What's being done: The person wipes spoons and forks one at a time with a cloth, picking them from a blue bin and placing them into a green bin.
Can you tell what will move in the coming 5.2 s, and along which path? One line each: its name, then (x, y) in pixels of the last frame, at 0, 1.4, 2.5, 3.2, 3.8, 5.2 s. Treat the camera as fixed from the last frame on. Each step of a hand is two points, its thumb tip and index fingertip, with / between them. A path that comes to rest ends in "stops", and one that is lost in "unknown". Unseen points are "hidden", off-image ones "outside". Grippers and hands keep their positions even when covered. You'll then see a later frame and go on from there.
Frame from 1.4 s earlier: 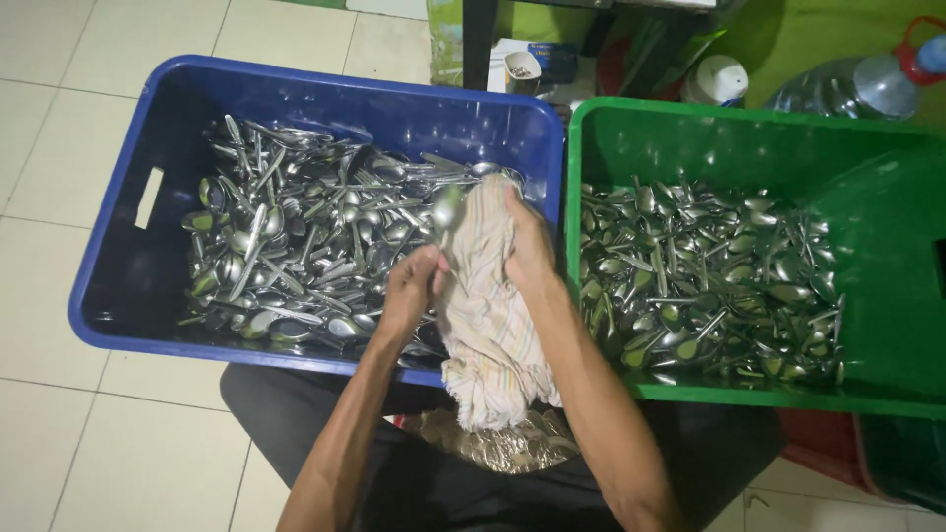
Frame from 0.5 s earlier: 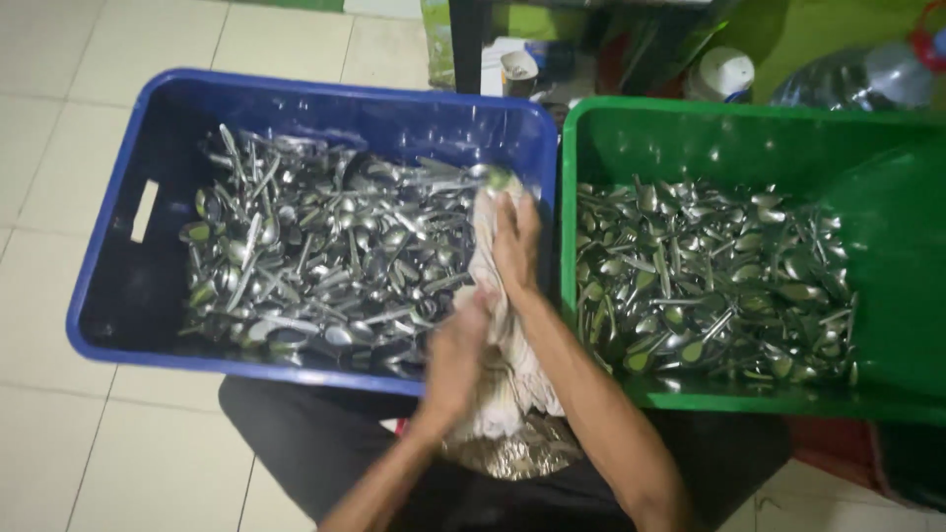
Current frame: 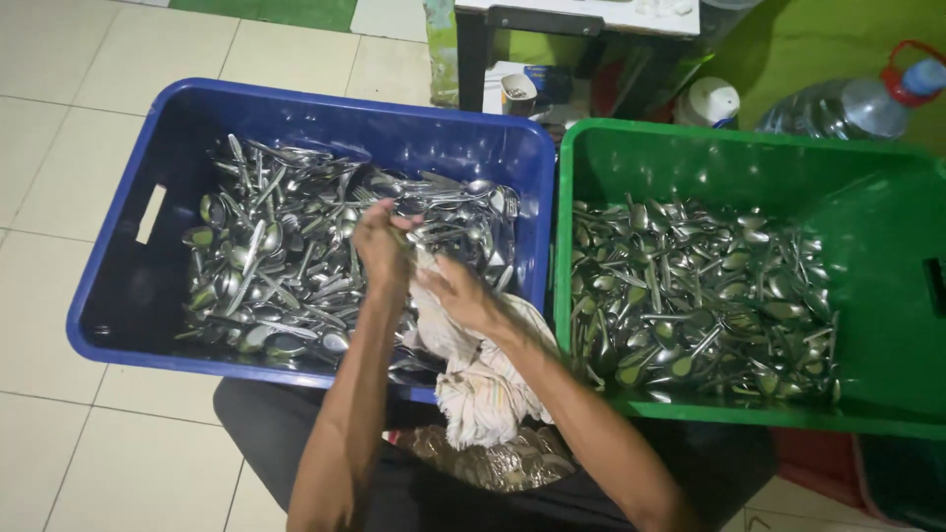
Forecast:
striped white cloth: (480, 362) (491, 348) (479, 362) (481, 364) (496, 326) (493, 359)
metal spoon: (406, 244) (411, 258) (422, 248) (406, 239) (427, 224) (448, 248)
left hand: (379, 205)/(391, 198) (397, 295)/(389, 280) (418, 217)/(424, 239) (388, 203)/(396, 216) (417, 243)/(438, 256) (446, 216)/(466, 219)
right hand: (423, 281)/(431, 277) (462, 244)/(460, 227) (446, 270)/(432, 275) (439, 284)/(441, 270) (474, 218)/(497, 180) (437, 249)/(441, 248)

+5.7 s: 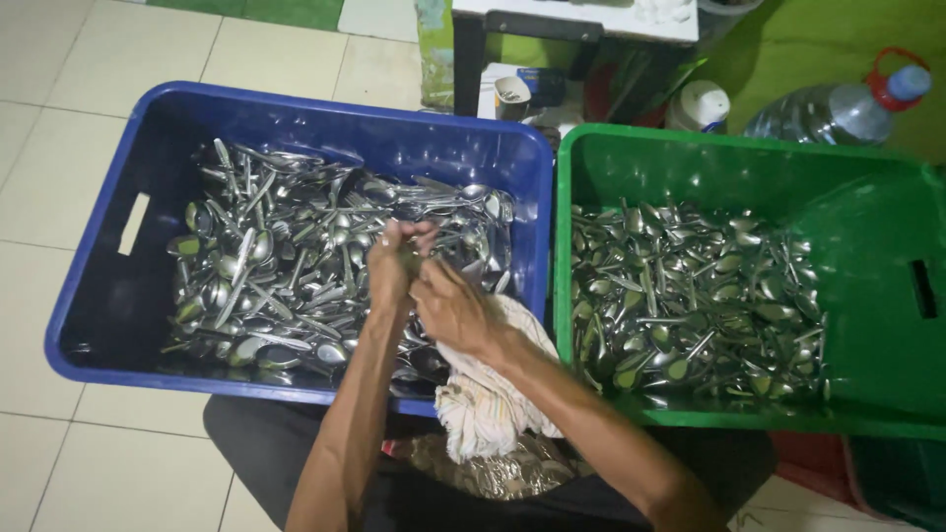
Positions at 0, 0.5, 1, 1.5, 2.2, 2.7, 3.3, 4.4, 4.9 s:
striped white cloth: (488, 381) (486, 380) (486, 390) (491, 382) (499, 384) (495, 387) (487, 345) (491, 360) (485, 331)
metal spoon: (414, 259) (405, 249) (512, 192) hidden hidden hidden hidden hidden hidden
metal spoon: hidden hidden hidden hidden hidden (398, 263) (422, 236) (426, 236) (439, 206)
left hand: (388, 225)/(413, 231) (371, 221)/(398, 244) (380, 161)/(429, 152) (376, 243)/(375, 239) (394, 237)/(390, 241) (388, 262)/(383, 272) (411, 249)/(423, 272) (413, 250)/(426, 268) (417, 244)/(434, 250)
right hand: (422, 296)/(419, 296) (419, 297)/(430, 278) (430, 321)/(437, 323) (439, 321)/(448, 321) (447, 323)/(455, 322) (444, 305)/(450, 303) (439, 228)/(426, 212) (433, 241)/(426, 223) (490, 219)/(490, 217)

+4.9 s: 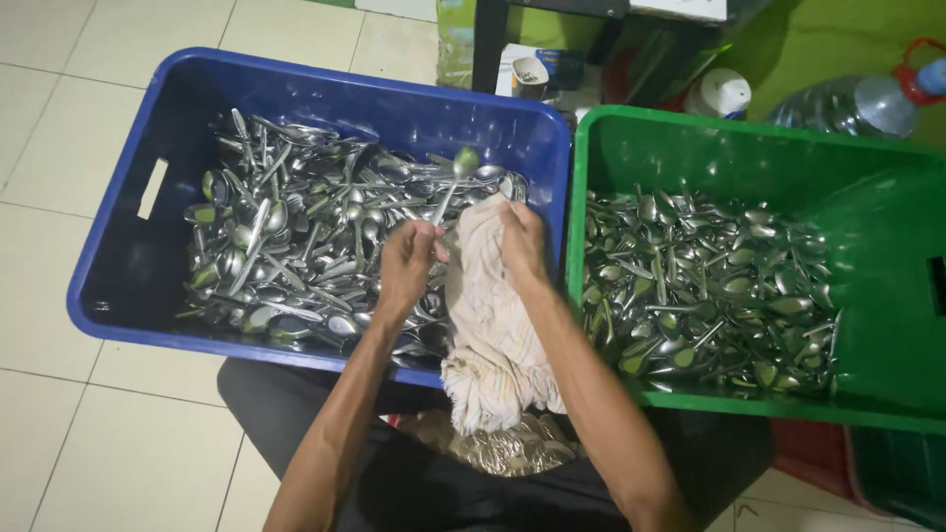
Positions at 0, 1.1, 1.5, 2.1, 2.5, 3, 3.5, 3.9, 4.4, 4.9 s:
striped white cloth: (492, 318) (499, 329) (500, 337) (490, 330) (494, 345) (490, 332) (494, 324) (496, 318) (492, 337) (501, 343)
metal spoon: (452, 189) (485, 193) (481, 228) (524, 205) (419, 251) (452, 260) (561, 239) (476, 216) (466, 251) (474, 250)
left hand: (428, 227)/(445, 234) (498, 226)/(472, 200) (491, 236)/(487, 248) (439, 238)/(433, 254) (410, 240)/(420, 241) (431, 233)/(443, 242) (429, 227)/(440, 231) (420, 232)/(441, 224) (453, 230)/(460, 251) (460, 231)/(472, 249)
right hand: (503, 205)/(502, 202) (477, 199)/(481, 224) (482, 192)/(482, 215) (537, 170)/(529, 176) (431, 288)/(430, 289) (453, 241)/(457, 252) (597, 187)/(593, 208) (482, 218)/(489, 201) (485, 272)/(478, 272) (479, 264)/(473, 272)

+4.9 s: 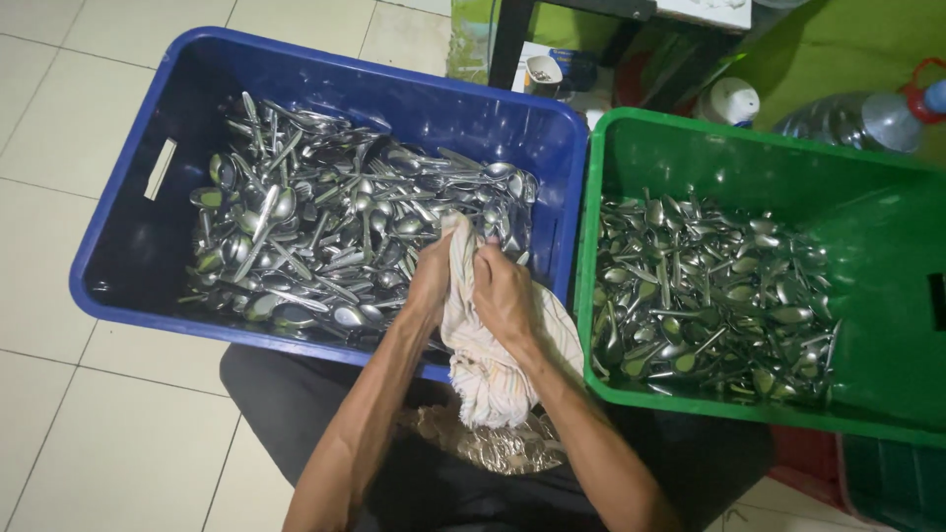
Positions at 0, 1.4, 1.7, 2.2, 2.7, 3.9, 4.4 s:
striped white cloth: (498, 340) (502, 316) (499, 335) (495, 330) (516, 322) (516, 319) (501, 375)
metal spoon: (476, 245) (369, 235) (428, 235) (450, 213) (481, 216) (494, 199) hidden
left hand: (462, 226)/(474, 245) (380, 224)/(386, 231) (421, 222)/(431, 231) (456, 211)/(449, 211) (470, 225)/(479, 235) (487, 223)/(489, 205) (379, 179)/(400, 177)
right hand: (481, 260)/(474, 267) (496, 220)/(504, 194) (448, 255)/(450, 234) (475, 249)/(480, 243) (508, 218)/(509, 202) (494, 199)/(500, 193) (457, 309)/(459, 315)

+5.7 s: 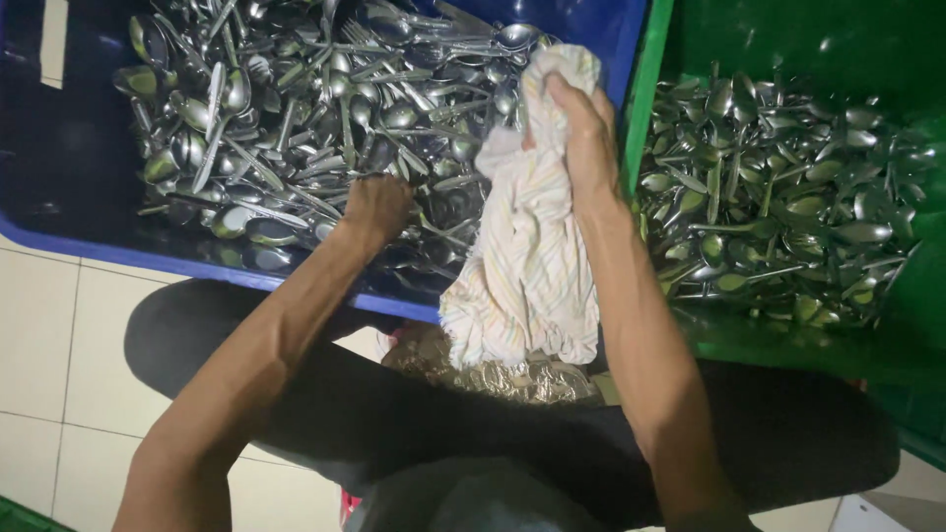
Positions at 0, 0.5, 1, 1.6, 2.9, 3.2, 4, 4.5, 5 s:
striped white cloth: (532, 229) (528, 230) (519, 269) (517, 265) (525, 265) (526, 277) (524, 262) (516, 282) (507, 281)
metal spoon: hidden (348, 95) (462, 146) (452, 152) (480, 137) (462, 145) (491, 90) (442, 117) (353, 114)
left hand: (400, 200)/(392, 199) (367, 91)/(359, 97) (438, 161)/(454, 162) (451, 169)/(453, 162) (457, 169)/(460, 187) (435, 182)/(444, 169) (473, 141)/(457, 197) (426, 91)/(469, 83) (289, 38)/(351, 38)
right hand: (554, 86)/(540, 82) (518, 105)/(548, 69) (492, 119)/(472, 98) (445, 123)/(432, 139) (534, 100)/(537, 86) (483, 127)/(477, 130) (481, 134)/(478, 127) (454, 154)/(449, 147) (470, 175)/(451, 161)

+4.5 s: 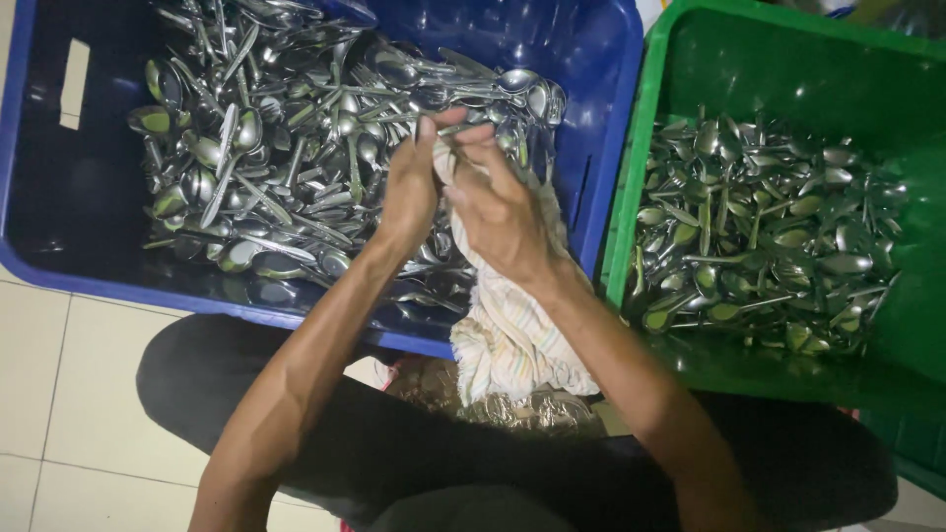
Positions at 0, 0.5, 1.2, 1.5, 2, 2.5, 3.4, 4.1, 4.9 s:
striped white cloth: (514, 303) (505, 301) (505, 294) (504, 301) (513, 297) (510, 290) (510, 283) (512, 271) (508, 280)
metal spoon: (440, 145) (354, 142) (452, 146) (415, 141) (502, 41) (421, 92) (475, 151) (447, 141) (493, 125)
left hand: (425, 120)/(466, 112) (294, 71)/(352, 71) (451, 119)/(489, 134) (395, 91)/(435, 118) (503, 150)/(520, 181) (463, 139)/(471, 130) (454, 193)/(473, 208) (429, 179)/(448, 185) (469, 207)/(469, 161)
right hand: (452, 179)/(447, 173) (467, 199)/(448, 185) (468, 188)/(449, 188) (464, 207)/(459, 215) (519, 150)/(492, 138) (479, 166)/(472, 139) (492, 109)/(500, 98) (526, 113)/(525, 100) (490, 131)/(495, 140)

